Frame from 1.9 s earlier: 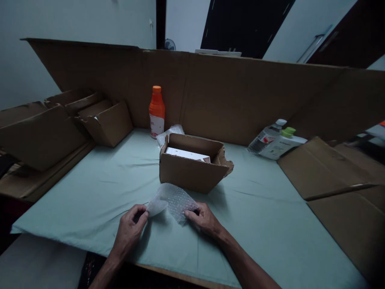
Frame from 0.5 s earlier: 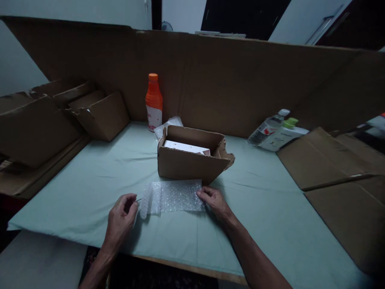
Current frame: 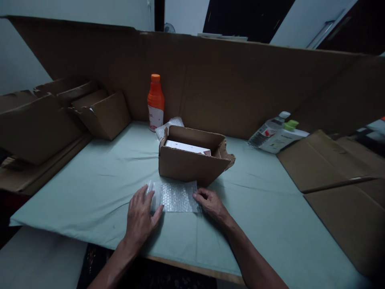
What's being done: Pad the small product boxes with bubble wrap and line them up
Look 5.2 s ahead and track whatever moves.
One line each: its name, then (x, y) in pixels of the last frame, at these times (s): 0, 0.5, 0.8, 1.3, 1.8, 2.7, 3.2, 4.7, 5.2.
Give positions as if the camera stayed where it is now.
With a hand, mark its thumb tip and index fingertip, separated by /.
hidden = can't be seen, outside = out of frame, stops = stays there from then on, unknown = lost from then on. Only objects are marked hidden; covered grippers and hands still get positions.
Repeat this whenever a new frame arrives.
clear bubble wrap strip: (172, 197) (170, 198) (162, 197) (162, 197) (168, 198) (167, 198) (167, 198) (168, 199) (171, 200)
left hand: (158, 204)/(155, 192) (145, 200)/(145, 200) (123, 197)/(122, 198) (117, 197)/(114, 192) (137, 204)/(139, 198) (142, 207)/(145, 201) stops
right hand: (194, 194)/(199, 201) (196, 195)/(201, 202) (197, 194)/(204, 201) (203, 195)/(212, 202) (200, 194)/(201, 197) (193, 197)/(191, 196) (193, 198)/(190, 198) (192, 201)/(190, 200) (202, 195)/(203, 201)

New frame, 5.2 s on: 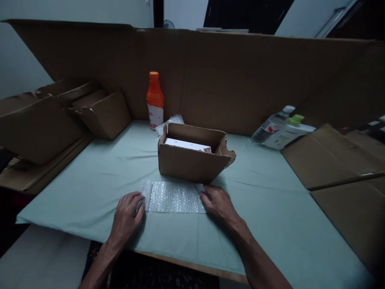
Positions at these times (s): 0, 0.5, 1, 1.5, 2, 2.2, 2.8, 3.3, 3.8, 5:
clear bubble wrap strip: (172, 197) (179, 198) (174, 195) (180, 198) (181, 198) (176, 194) (161, 196) (151, 193) (144, 191) (143, 186)
left hand: (142, 204)/(145, 199) (144, 201)/(147, 196) (159, 199)/(163, 195) (150, 197)/(152, 187) (149, 193)/(148, 186) (140, 186)/(138, 180) (134, 185)/(136, 176) (142, 245)/(158, 220) (146, 218)/(150, 214) (142, 206)/(145, 200)
right hand: (203, 193)/(204, 199) (213, 195)/(213, 194) (181, 201)/(178, 192) (210, 191)/(207, 188) (213, 190)/(212, 193) (212, 191)/(211, 195) (192, 218)/(182, 215) (178, 220)/(171, 215) (167, 219)/(161, 205) (165, 207)/(160, 205)

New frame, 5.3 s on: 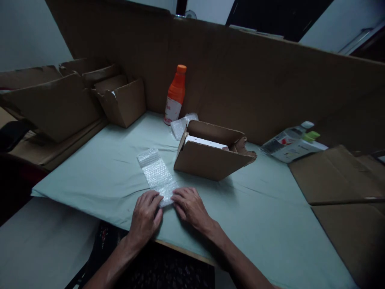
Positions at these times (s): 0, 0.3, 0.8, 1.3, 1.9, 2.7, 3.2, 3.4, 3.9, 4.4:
left hand: (158, 205)/(164, 198) (159, 210)/(166, 207) (159, 212)/(163, 210) (163, 215)/(168, 212) (158, 211)/(161, 212) (153, 207)/(157, 204) stops
right hand: (174, 203)/(171, 201) (175, 207)/(171, 204) (175, 207)/(171, 206) (177, 209)/(172, 205) (175, 211)/(172, 209) (171, 204)/(168, 198) stops

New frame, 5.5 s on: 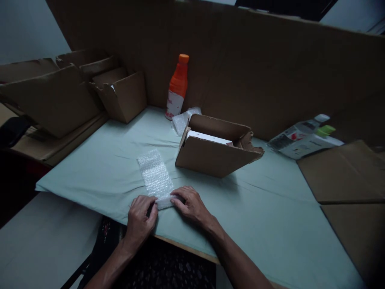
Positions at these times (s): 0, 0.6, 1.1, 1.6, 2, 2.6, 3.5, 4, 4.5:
clear bubble wrap strip: (156, 180) (158, 180) (159, 181) (159, 183) (169, 212) stops
right hand: (171, 200)/(169, 196) (172, 200)/(169, 197) (179, 197)/(175, 190) (175, 203)/(172, 200) (176, 209)/(174, 209) (176, 207)/(173, 206) (172, 208)/(169, 205) stops

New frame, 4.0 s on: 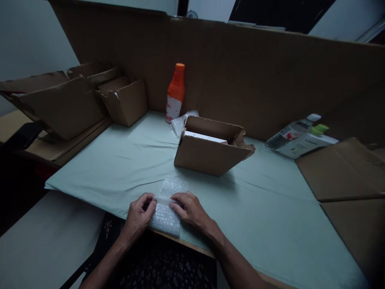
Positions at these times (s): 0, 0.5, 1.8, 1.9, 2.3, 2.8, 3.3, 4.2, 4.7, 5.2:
clear bubble wrap strip: (167, 209) (167, 209) (167, 210) (167, 209) (170, 207) (179, 196) (166, 188) (163, 187) (166, 195) (166, 191)
left hand: (155, 200)/(156, 203) (155, 201)/(156, 203) (156, 204)/(158, 205) (157, 206)/(158, 205) (162, 219)/(166, 212) (159, 189)/(166, 186) (145, 211)/(159, 199) (156, 207)/(161, 200) (155, 210)/(160, 202) (151, 197)/(144, 183)
right hand: (171, 205)/(168, 202) (171, 205)/(168, 202) (170, 206)/(166, 203) (170, 205)/(167, 203) (177, 205)/(174, 206) (203, 202)/(198, 199) (175, 216)/(171, 215) (173, 210)/(171, 205) (173, 214)/(171, 209) (172, 198)/(168, 193)

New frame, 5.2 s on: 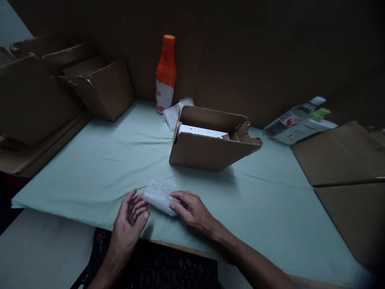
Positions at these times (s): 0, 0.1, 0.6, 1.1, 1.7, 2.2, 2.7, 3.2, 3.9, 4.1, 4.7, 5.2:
clear bubble wrap strip: (161, 197) (157, 207) (190, 196) (258, 119) (244, 132) (245, 134) (239, 141) (239, 142) (225, 160) (220, 160) (86, 103) (84, 97)
open cardboard box containing a white product box: (211, 141) (211, 141) (211, 141) (211, 141) (211, 141) (211, 141) (211, 141) (201, 142) (180, 160) (186, 160) (68, 134) (73, 127)
left hand: (144, 206)/(136, 189) (147, 208)/(140, 187) (169, 191)/(168, 170) (186, 148)/(203, 133) (190, 145)/(198, 136) (188, 145)/(197, 138) (187, 145)/(198, 137) (174, 156)/(165, 133) (159, 176)/(145, 165) (152, 179)/(140, 163) (57, 156)/(35, 148) (79, 152)/(57, 143)
right hand: (169, 205)/(164, 199) (169, 210)/(164, 207) (192, 202)/(198, 206) (252, 128)/(256, 133) (241, 142)/(238, 133) (245, 128)/(248, 135) (238, 140)/(235, 140) (248, 161)/(247, 144) (216, 182)/(221, 162) (209, 178)/(211, 165) (109, 131)/(107, 115) (115, 130)/(112, 119)

